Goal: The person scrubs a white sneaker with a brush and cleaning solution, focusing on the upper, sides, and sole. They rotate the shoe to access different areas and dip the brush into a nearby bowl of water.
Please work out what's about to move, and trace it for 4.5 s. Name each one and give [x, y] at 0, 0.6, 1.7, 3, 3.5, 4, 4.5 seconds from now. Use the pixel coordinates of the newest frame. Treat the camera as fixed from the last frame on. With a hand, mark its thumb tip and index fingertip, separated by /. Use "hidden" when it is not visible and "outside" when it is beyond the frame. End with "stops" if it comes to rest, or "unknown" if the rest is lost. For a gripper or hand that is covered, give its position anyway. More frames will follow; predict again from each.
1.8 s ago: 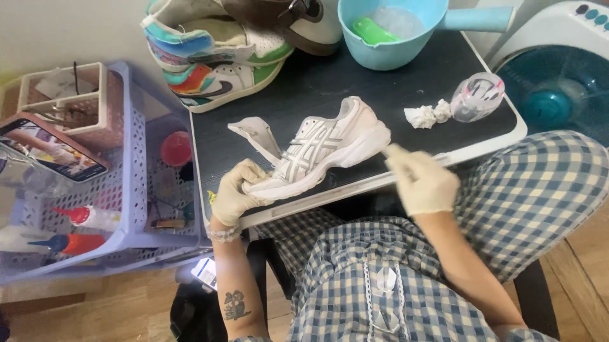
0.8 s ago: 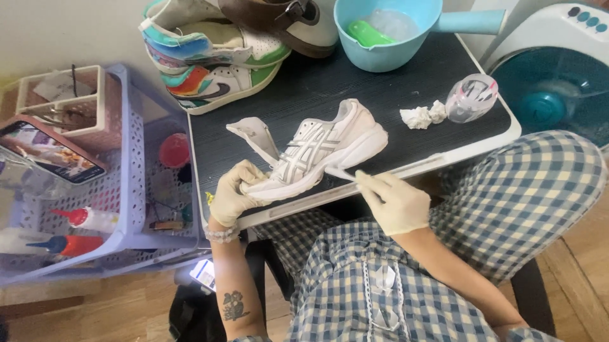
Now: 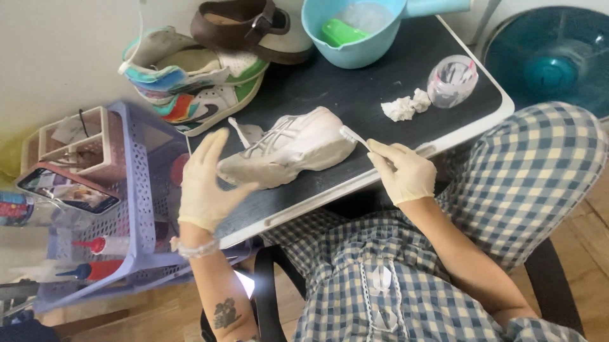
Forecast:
white sneaker with silver stripes: [287, 149] [303, 149] [281, 180] [286, 182] [283, 182] [285, 183] [288, 185]
white toothbrush: [365, 144] [392, 142] [363, 211] [351, 222] [369, 195] [361, 212] [363, 218]
left hand: [260, 183]/[227, 130] [324, 172]/[310, 123] [312, 193]/[293, 188] [315, 192]/[302, 190] [317, 192]/[305, 191] [317, 195]/[304, 193] [319, 202]/[304, 200]
right hand: [367, 154]/[369, 148] [394, 152]/[395, 136] [368, 216]/[371, 210] [361, 222]/[361, 220] [375, 205]/[378, 200] [371, 220]/[372, 218] [372, 227]/[372, 226]

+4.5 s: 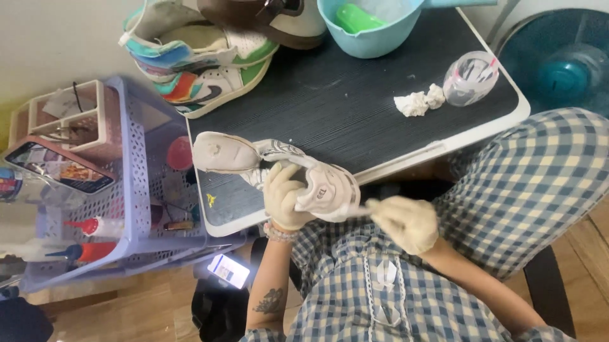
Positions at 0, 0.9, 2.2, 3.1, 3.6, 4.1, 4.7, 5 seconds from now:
white sneaker with silver stripes: [290, 173] [325, 159] [292, 161] [284, 145] [290, 139] stops
white toothbrush: [364, 211] [373, 216] outside [336, 156] [337, 153] [334, 152] [330, 144] [334, 157]
left hand: [320, 193]/[305, 189] [341, 185]/[317, 162] [306, 226]/[294, 180] [306, 202]/[287, 192] [308, 201]/[301, 175] [312, 205]/[304, 176] [315, 211]/[309, 180] [317, 209]/[311, 178]
right hand: [372, 220]/[372, 220] [380, 223]/[376, 212] outside [343, 149]/[347, 154] [351, 155]/[347, 149] [353, 154]/[350, 147] [345, 150]/[345, 136] [352, 197]/[356, 184]

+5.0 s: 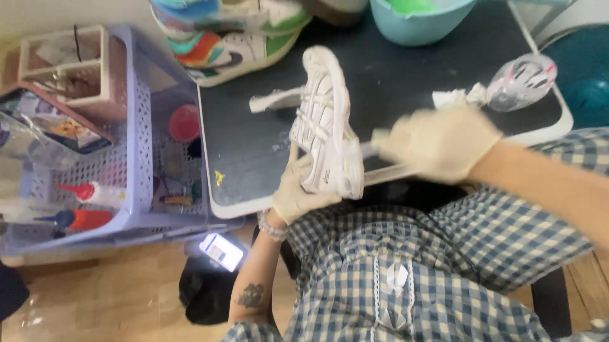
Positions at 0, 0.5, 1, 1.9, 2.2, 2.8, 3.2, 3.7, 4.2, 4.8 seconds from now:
white sneaker with silver stripes: [327, 123] [328, 122] [327, 124] [328, 125] [327, 125] [327, 125] [326, 126] [325, 127] [325, 126] [335, 134]
white toothbrush: [369, 148] [371, 173] [364, 190] [371, 193] [369, 205] [374, 176] [369, 153] [368, 191] [364, 143] [371, 123]
left hand: [344, 202]/[342, 167] [341, 197]/[339, 165] [343, 206]/[333, 157] [343, 203]/[340, 178] [340, 202]/[336, 180] [342, 203]/[338, 180] [342, 203]/[339, 178] [341, 202]/[337, 178] [342, 201]/[338, 176] [341, 210]/[339, 172]
right hand: [384, 193]/[389, 180] [397, 176]/[377, 159] [382, 197]/[368, 176] [390, 203]/[377, 186] [399, 211]/[384, 196] [388, 204]/[385, 188] [392, 164]/[387, 147] [377, 192]/[384, 182] [377, 182]/[382, 171] [372, 112]/[422, 133]

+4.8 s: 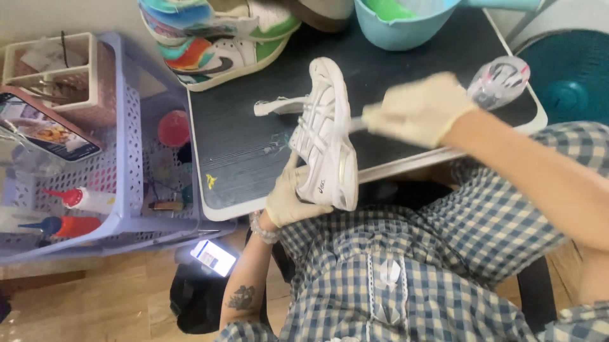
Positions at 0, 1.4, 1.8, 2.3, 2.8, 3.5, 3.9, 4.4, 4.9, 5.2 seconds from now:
white toothbrush: [360, 123] [357, 112] [364, 157] [361, 145] [361, 164] [362, 120] [365, 89] [360, 122] [357, 139] [359, 171]
right hand: [360, 113]/[408, 133] [367, 113]/[383, 124] [376, 156]/[374, 158] [376, 154]/[367, 149] [358, 155]/[404, 180] [380, 121]/[376, 118] [377, 99]/[387, 86] [356, 112]/[404, 146] [366, 141]/[389, 143] [375, 181]/[360, 167]

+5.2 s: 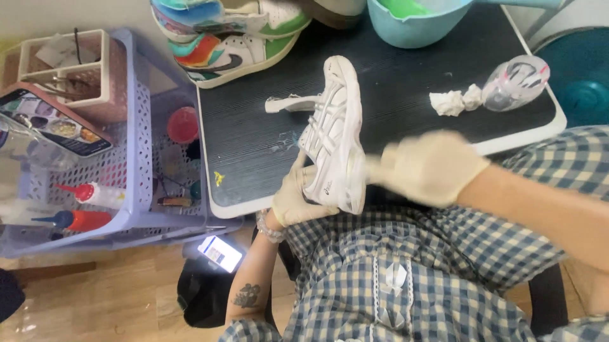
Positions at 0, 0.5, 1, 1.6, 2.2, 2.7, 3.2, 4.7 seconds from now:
white toothbrush: [367, 171] [365, 192] [373, 150] [378, 141] [379, 133] [369, 175] [377, 120] [373, 189]
left hand: [337, 210]/[338, 174] [338, 220]/[339, 185] [340, 210]/[341, 174] [340, 211]/[336, 173] [341, 210]/[341, 175] [339, 211]/[336, 172] [338, 218]/[317, 154] [339, 211]/[336, 167]
right hand: [383, 182]/[368, 167] [374, 173]/[379, 161] [377, 143]/[411, 163] [387, 141]/[393, 141] [386, 131]/[393, 133] [377, 178]/[380, 173] [385, 124]/[392, 113] [388, 191]/[385, 189]

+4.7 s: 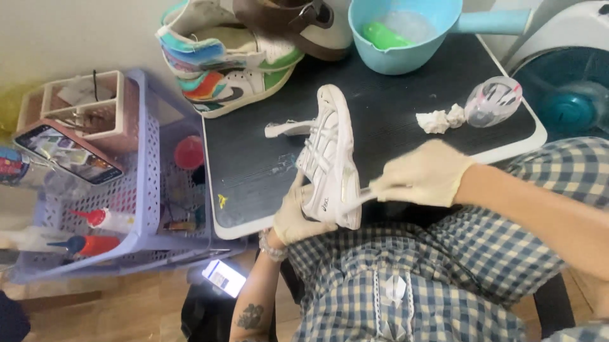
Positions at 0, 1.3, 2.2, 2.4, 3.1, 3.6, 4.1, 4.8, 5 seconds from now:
white toothbrush: [365, 197] [372, 147] [370, 149] [366, 186] [371, 154] [367, 185] [363, 197] [364, 174] [363, 182]
left hand: [335, 220]/[332, 178] [336, 229]/[334, 195] [333, 228]/[332, 186] [337, 222]/[334, 183] [338, 224]/[335, 189] [338, 224]/[334, 185] [336, 217]/[333, 177] [338, 222]/[335, 181] [336, 221]/[334, 187]
right hand: [380, 198]/[377, 197] [385, 150]/[390, 145] [380, 154]/[394, 148] [369, 183]/[410, 189] [384, 159]/[396, 152] [361, 189]/[399, 190] [374, 198]/[381, 196] [361, 168]/[396, 183] [368, 180]/[390, 190]

